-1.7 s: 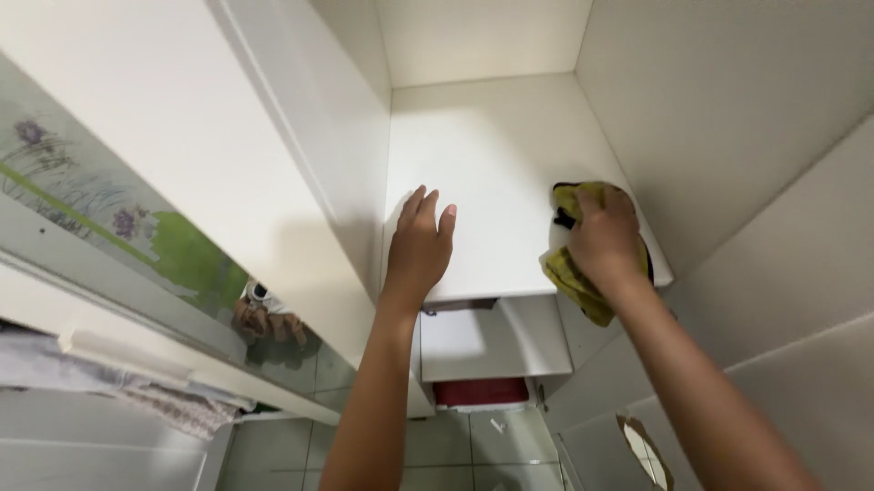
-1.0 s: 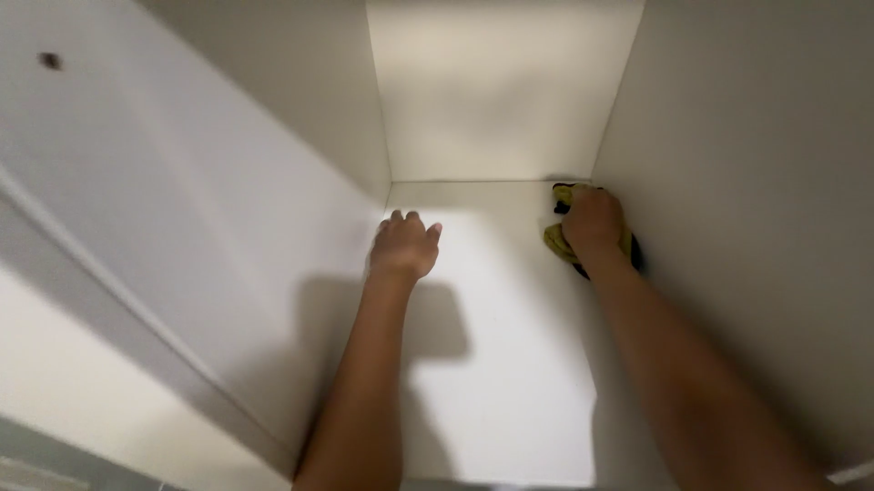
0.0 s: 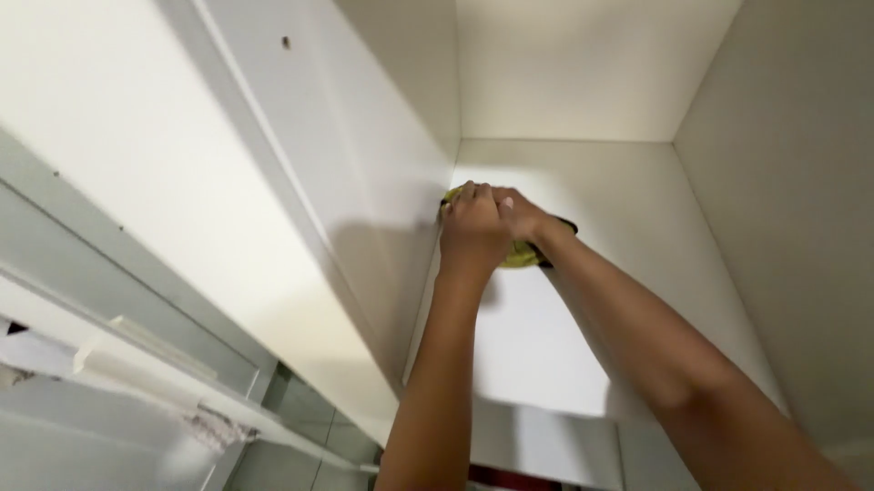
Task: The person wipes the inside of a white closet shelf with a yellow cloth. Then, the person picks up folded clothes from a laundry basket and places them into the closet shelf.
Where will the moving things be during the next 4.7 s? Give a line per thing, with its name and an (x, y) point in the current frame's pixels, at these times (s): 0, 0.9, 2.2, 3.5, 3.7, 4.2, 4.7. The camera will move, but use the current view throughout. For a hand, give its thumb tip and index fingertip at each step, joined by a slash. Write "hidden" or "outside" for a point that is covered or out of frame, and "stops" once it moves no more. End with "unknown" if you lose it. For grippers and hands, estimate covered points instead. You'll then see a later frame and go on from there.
yellow cloth with black trim: (516, 239) (651, 311) (506, 429) (655, 187) (605, 171) (496, 184) (525, 387)
left hand: (502, 206)/(489, 196) (455, 318)/(442, 290) (464, 319)/(455, 291) (501, 202)/(480, 202) (495, 203)/(473, 203) (483, 192)/(470, 188) (477, 239)/(459, 222)
right hand: (480, 223)/(463, 205) (617, 271)/(635, 241) (495, 445)/(460, 396) (654, 167)/(658, 155) (592, 157)/(594, 144) (472, 175)/(466, 156) (468, 385)/(444, 357)

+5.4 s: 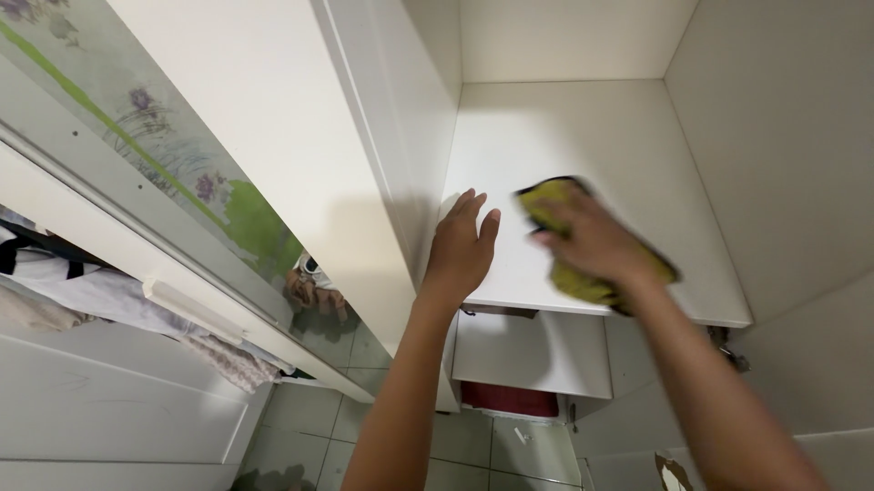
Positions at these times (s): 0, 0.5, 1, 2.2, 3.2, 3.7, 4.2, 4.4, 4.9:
yellow cloth with black trim: (584, 245) (626, 285) (557, 314) (658, 113) (522, 128) (551, 268) (659, 218) (627, 208) (590, 311)
left hand: (495, 211)/(484, 196) (503, 214)/(492, 199) (504, 217)/(495, 202) (523, 133)/(502, 136) (496, 137)/(489, 125) (483, 189)/(484, 169) (491, 220)/(486, 201) stops
right hand: (536, 242)/(541, 199) (624, 285)/(601, 247) (551, 324)/(520, 285) (660, 88)/(660, 79) (497, 122)/(475, 109) (507, 271)/(478, 263) (652, 183)/(665, 149) (593, 189)/(594, 165) (598, 312)/(558, 290)

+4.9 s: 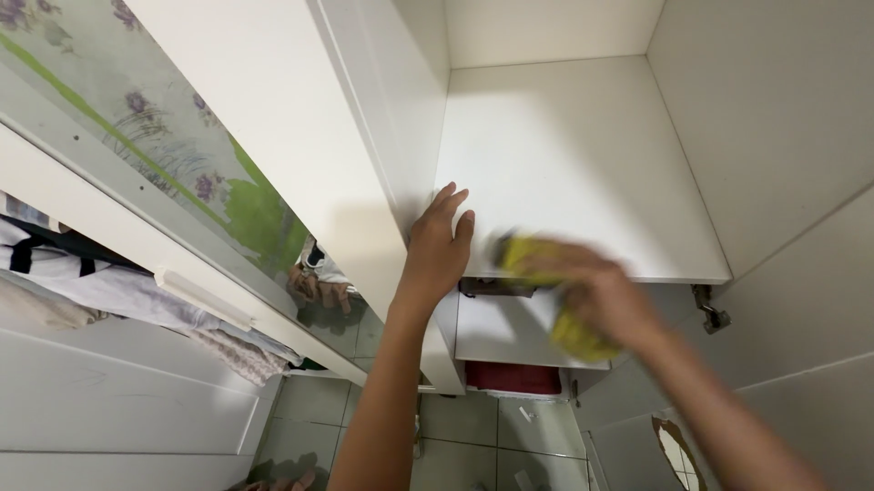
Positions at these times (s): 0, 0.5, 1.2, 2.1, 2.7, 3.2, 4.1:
yellow cloth with black trim: (563, 293) (526, 279) (647, 197) (540, 84) (526, 136) (564, 280) (566, 285)
left hand: (468, 213)/(464, 192) (480, 212)/(477, 192) (500, 171)/(482, 150) (490, 125)/(467, 112) (483, 101)/(474, 102) (495, 173)/(484, 162) (502, 189)/(493, 176)
right hand: (571, 294)/(532, 275) (534, 292)/(507, 263) (638, 170)/(638, 146) (529, 65)/(525, 60) (493, 132)/(475, 122) (554, 285)/(512, 271) (525, 296)/(488, 262)

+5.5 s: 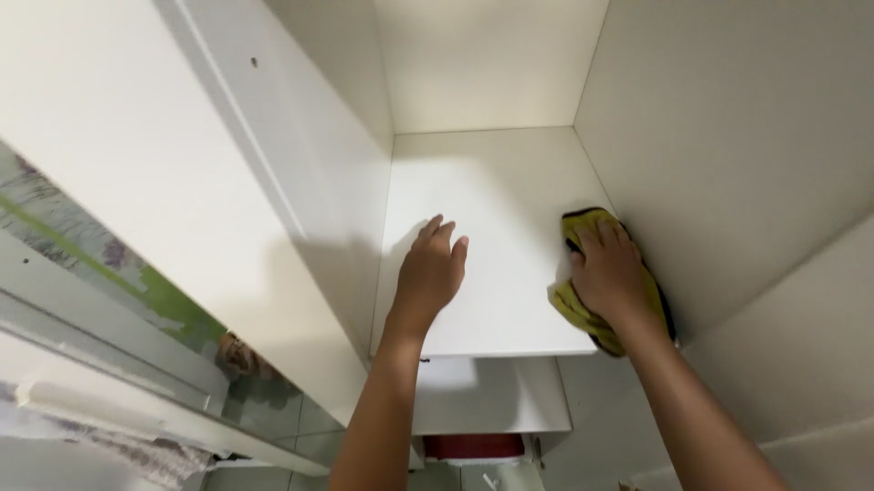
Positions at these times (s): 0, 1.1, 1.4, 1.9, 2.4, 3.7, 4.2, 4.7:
yellow cloth with black trim: (601, 280) (556, 153) (487, 157) (478, 213) (526, 365) (558, 326) (612, 301) (587, 251)
left hand: (462, 242)/(449, 228) (442, 195)/(425, 186) (438, 189)/(422, 179) (430, 190)/(423, 185) (427, 266)/(413, 251) (435, 292)/(428, 273) (437, 292)/(429, 274) (448, 228)/(433, 217)
right hand: (572, 254)/(583, 226) (541, 129)/(557, 116) (458, 131)/(468, 117) (434, 209)/(420, 192) (479, 351)/(460, 339) (537, 313)/(530, 284) (601, 279)/(607, 246) (574, 220)/(585, 199)

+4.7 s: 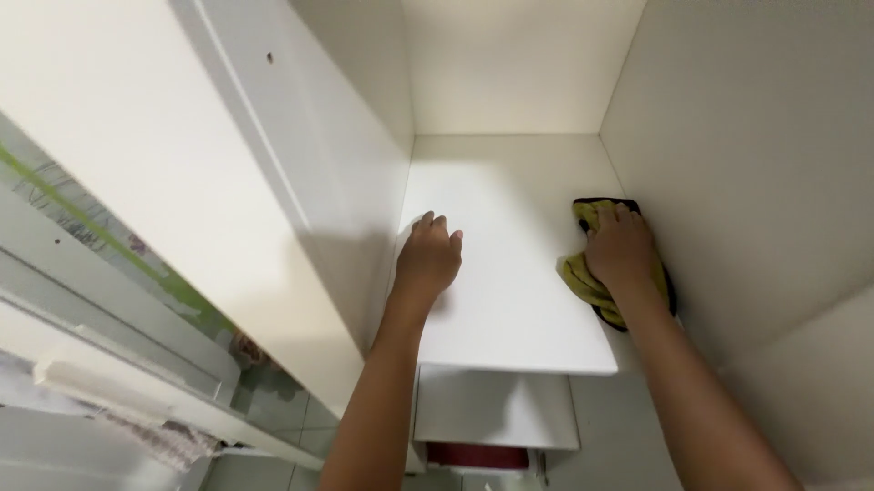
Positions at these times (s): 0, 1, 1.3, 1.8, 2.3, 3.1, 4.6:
yellow cloth with black trim: (606, 263) (452, 172) (519, 169) (560, 188) (466, 270) (556, 278) (609, 333)
left hand: (457, 235)/(442, 223) (442, 196)/(432, 192) (446, 198)/(434, 195) (443, 203)/(429, 196) (446, 205)/(426, 189) (449, 267)/(434, 246) (453, 291)/(441, 268)
right hand: (592, 229)/(606, 207) (428, 164)/(418, 144) (505, 155)/(497, 136) (556, 168)/(561, 160) (421, 246)/(424, 224) (539, 254)/(536, 232) (593, 306)/(597, 274)

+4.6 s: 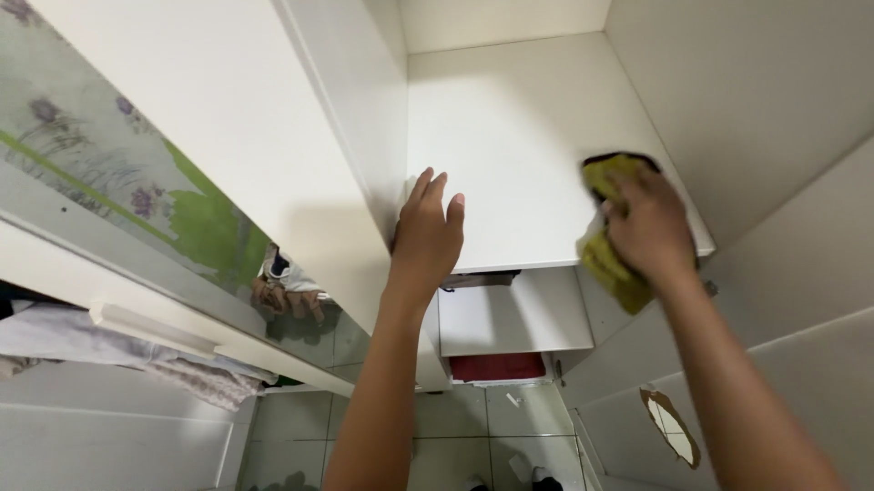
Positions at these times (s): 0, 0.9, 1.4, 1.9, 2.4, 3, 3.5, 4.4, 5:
yellow cloth with black trim: (617, 229) (542, 253) (504, 226) (392, 140) (380, 272) (352, 185) outside outside outside
left hand: (459, 196)/(445, 176) (446, 219)/(439, 195) (426, 236)/(418, 209) (349, 239)/(298, 196) (298, 176)/(187, 128) (273, 144)/(166, 75) (235, 117)/(124, 28) (214, 111)/(91, 4) (265, 111)/outside
right hand: (601, 204)/(605, 172) (523, 274)/(535, 250) (509, 202)/(487, 173) (413, 94)/(408, 81) (382, 245)/(374, 202) (352, 178)/(358, 112) outside outside outside

